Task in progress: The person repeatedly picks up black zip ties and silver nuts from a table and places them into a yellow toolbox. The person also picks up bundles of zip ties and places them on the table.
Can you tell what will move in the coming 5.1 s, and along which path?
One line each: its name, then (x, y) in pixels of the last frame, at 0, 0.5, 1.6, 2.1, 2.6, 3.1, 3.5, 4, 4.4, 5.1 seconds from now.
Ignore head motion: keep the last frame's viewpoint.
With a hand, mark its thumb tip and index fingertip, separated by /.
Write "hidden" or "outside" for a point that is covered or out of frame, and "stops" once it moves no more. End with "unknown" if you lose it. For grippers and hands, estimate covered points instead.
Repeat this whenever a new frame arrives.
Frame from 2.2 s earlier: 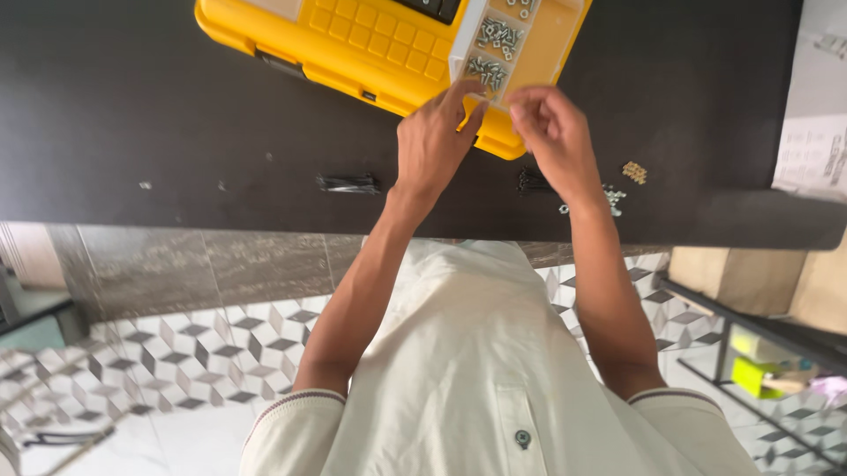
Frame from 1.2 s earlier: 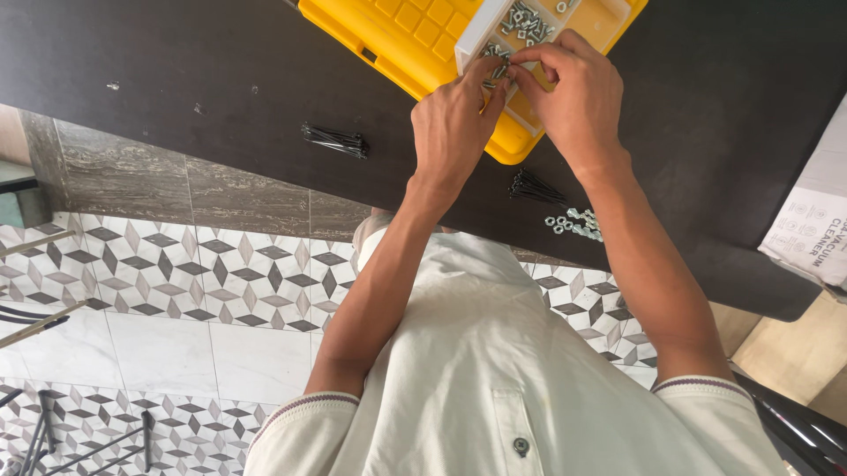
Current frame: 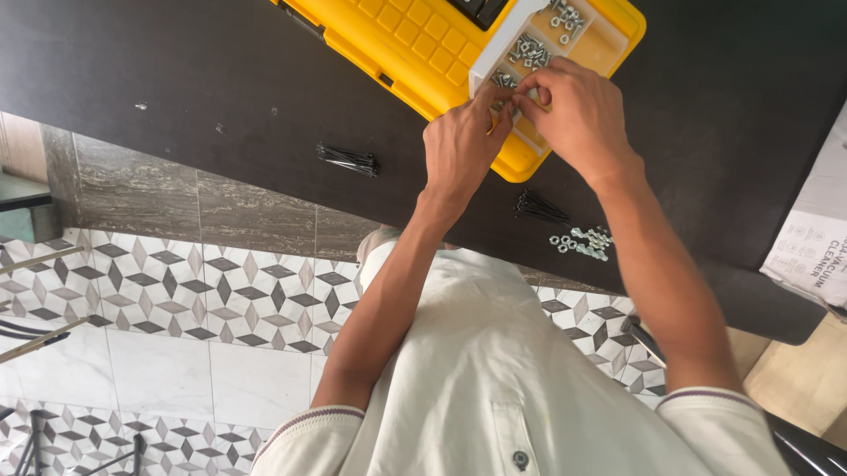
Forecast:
small silver screw: hidden (508, 142) (402, 231) (333, 185) (332, 141) (336, 138) (340, 139) (344, 140) (332, 141) (332, 141)
left hand: (510, 107)/(504, 95) (507, 153)/(499, 136) (411, 235)/(410, 222) (346, 191)/(344, 185) (341, 167)/(346, 150) (343, 162)/(348, 142) (339, 163)/(350, 146) (340, 166)/(352, 146) (338, 161)/(339, 150) (354, 160)/(344, 157)
right hand: (518, 103)/(525, 94) (516, 137)/(525, 131) (419, 233)/(419, 224) (350, 192)/(356, 187) (350, 152)/(353, 147) (351, 148)/(355, 145) (353, 151)/(357, 146) (359, 153)/(361, 147) (363, 156)/(366, 143) (406, 179)/(412, 165)

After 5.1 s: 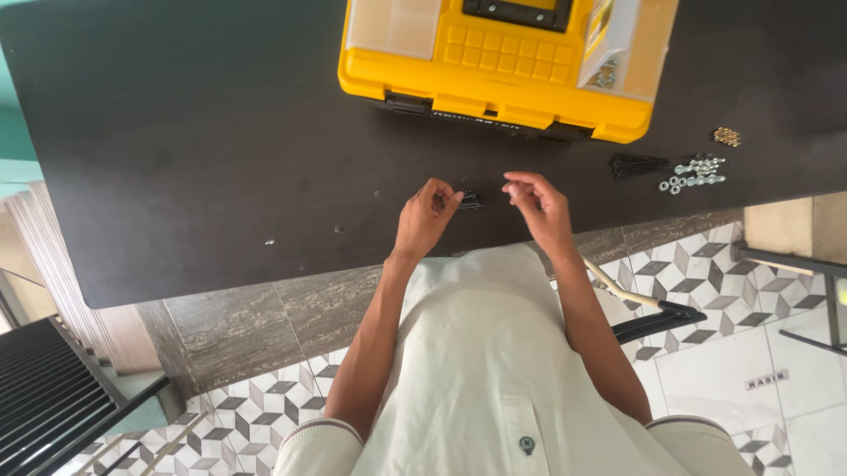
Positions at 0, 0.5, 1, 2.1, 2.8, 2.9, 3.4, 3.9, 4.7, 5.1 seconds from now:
small silver screw: hidden hidden hidden hidden (607, 98) (608, 114) (565, 189) (514, 196) (462, 189) (451, 182)
left hand: (461, 195)/(449, 198) (579, 163)/(567, 128) (610, 107)/(599, 90) (596, 96)/(581, 88) (614, 113)/(600, 104) (610, 125)/(597, 120) (560, 192)/(556, 193) (511, 202)/(513, 203) (435, 195)/(433, 192) (434, 188)/(428, 180)
right hand: (511, 190)/(509, 177) (616, 112)/(611, 91) (620, 78)/(616, 62) (592, 95)/(591, 86) (619, 96)/(611, 99) (622, 114)/(612, 117) (572, 196)/(571, 187) (522, 196)/(524, 190) (465, 194)/(466, 188) (453, 186)/(456, 179)

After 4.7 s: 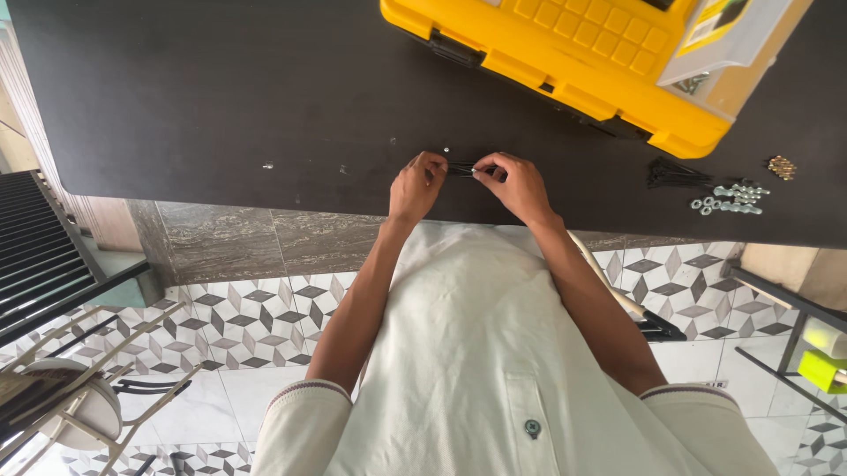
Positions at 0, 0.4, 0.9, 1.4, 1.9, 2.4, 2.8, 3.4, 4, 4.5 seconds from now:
small silver screw: (474, 169) (463, 157) (456, 150) (454, 150) (453, 150) (455, 149) (462, 147) stops
left hand: (443, 169)/(441, 164) (443, 159)/(439, 149) (449, 154)/(450, 145) (448, 153)/(448, 144) (448, 153)/(448, 144) (448, 155)/(448, 144) (447, 153)/(447, 143) (446, 154)/(447, 142) (420, 151)/(426, 131) (520, 165)/(526, 153)
right hand: (475, 177)/(478, 170) (464, 162)/(470, 156) (462, 155)/(463, 149) (457, 156)/(460, 148) (459, 156)/(460, 148) (459, 155)/(460, 146) (459, 155)/(459, 142) (459, 158)/(461, 143) (477, 156)/(479, 139) (582, 166)/(572, 147)

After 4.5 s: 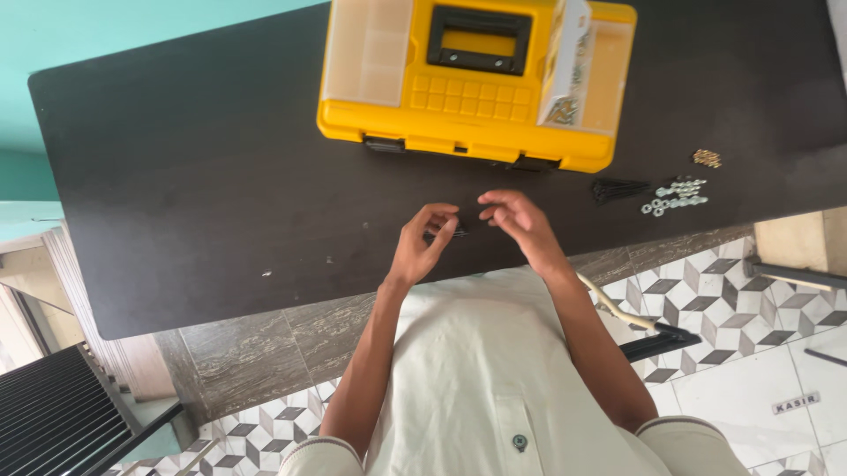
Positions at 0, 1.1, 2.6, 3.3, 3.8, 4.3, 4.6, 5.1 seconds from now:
small silver screw: hidden hidden (583, 167) (526, 213) (467, 232) (449, 217) (445, 210) (439, 210)
left hand: (450, 225)/(453, 214) (563, 118)/(549, 113) (585, 177)/(573, 170) (528, 217)/(516, 219) (463, 239)/(455, 237) (424, 227)/(419, 219) (420, 225)/(428, 206) (423, 226)/(430, 210)
right hand: (499, 212)/(489, 199) (574, 135)/(577, 121) (583, 176)/(594, 167) (531, 222)/(530, 211) (472, 239)/(471, 226) (450, 220)/(451, 214) (446, 214)/(446, 208) (444, 214)/(443, 209)

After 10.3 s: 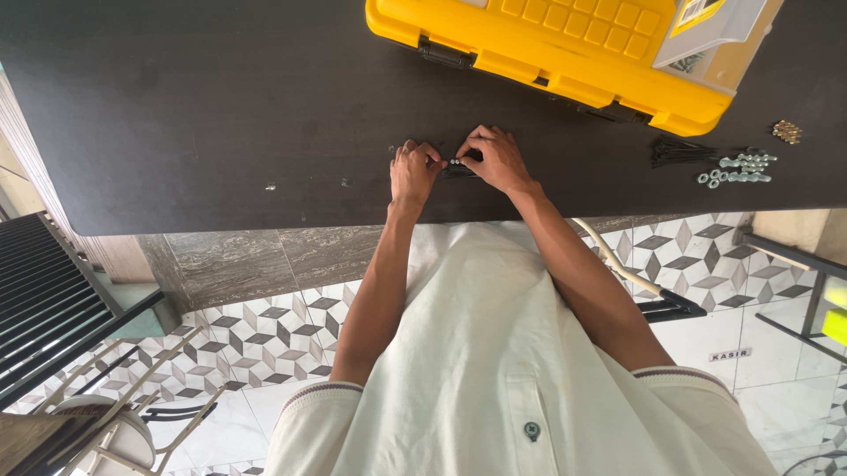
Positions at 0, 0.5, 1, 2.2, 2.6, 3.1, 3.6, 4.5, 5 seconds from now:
left hand: (443, 164)/(435, 158) (442, 165)/(438, 160) (440, 161)/(432, 163) (442, 162)/(441, 157) (441, 163)/(441, 157) (438, 165)/(441, 152) (440, 172)/(440, 156) (689, 64)/(676, 50) (663, 63)/(653, 54)
right hand: (462, 162)/(461, 159) (461, 162)/(461, 159) (461, 162)/(460, 158) (460, 165)/(457, 157) (466, 162)/(465, 155) (470, 174)/(471, 162) (510, 180)/(506, 166) (707, 65)/(716, 34) (694, 76)/(697, 55)

